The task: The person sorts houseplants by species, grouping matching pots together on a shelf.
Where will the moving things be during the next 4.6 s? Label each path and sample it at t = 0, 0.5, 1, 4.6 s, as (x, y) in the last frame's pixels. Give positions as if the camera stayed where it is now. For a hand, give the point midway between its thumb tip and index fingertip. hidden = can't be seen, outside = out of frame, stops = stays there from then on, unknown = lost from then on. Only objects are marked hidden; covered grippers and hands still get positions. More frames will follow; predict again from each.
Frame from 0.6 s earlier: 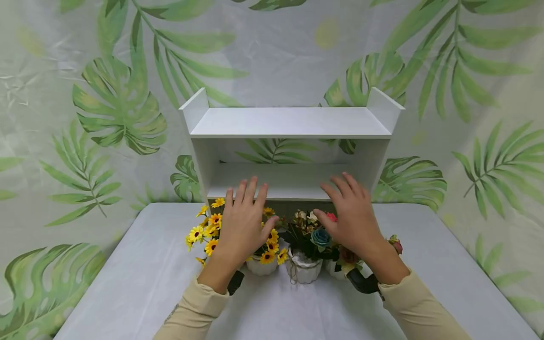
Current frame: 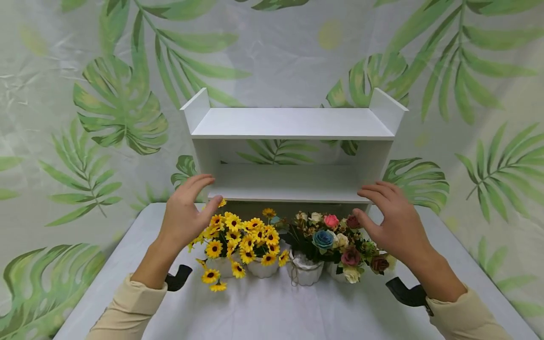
left hand: (223, 188) (193, 160) (210, 157) (212, 161)
right hand: (360, 203) (395, 211) (412, 220) unknown

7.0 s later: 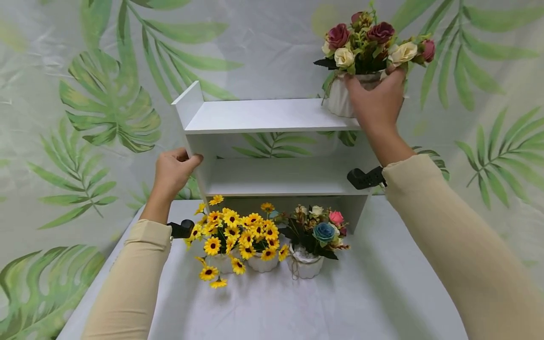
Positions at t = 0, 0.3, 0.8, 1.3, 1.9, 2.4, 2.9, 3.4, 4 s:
white pot of blue and pink roses: (309, 242) (309, 242) (309, 242) (309, 242) (310, 241) (309, 241) (326, 234) (332, 206) (324, 144)

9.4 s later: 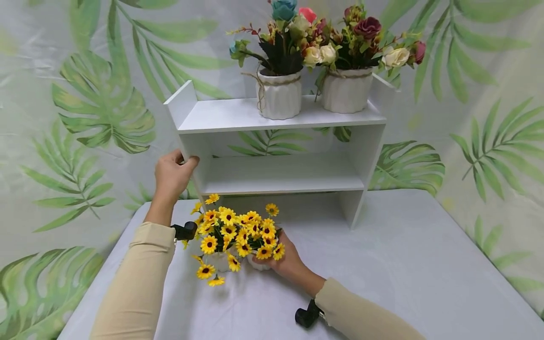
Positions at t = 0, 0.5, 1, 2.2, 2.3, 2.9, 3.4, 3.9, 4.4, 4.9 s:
white pot of yellow sunflowers: (260, 239) (291, 228) (323, 193) (330, 157) (331, 155) stops
right hand: (264, 241) (295, 229) (320, 196) unknown

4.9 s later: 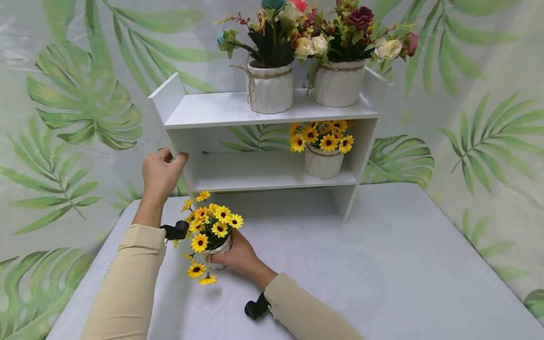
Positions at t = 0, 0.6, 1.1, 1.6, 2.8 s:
white pot of yellow sunflowers with drooping blooms: (212, 236) (221, 232) (256, 209) (271, 178) (263, 151)
right hand: (218, 240) (228, 236) (264, 218) (275, 188) (270, 150)

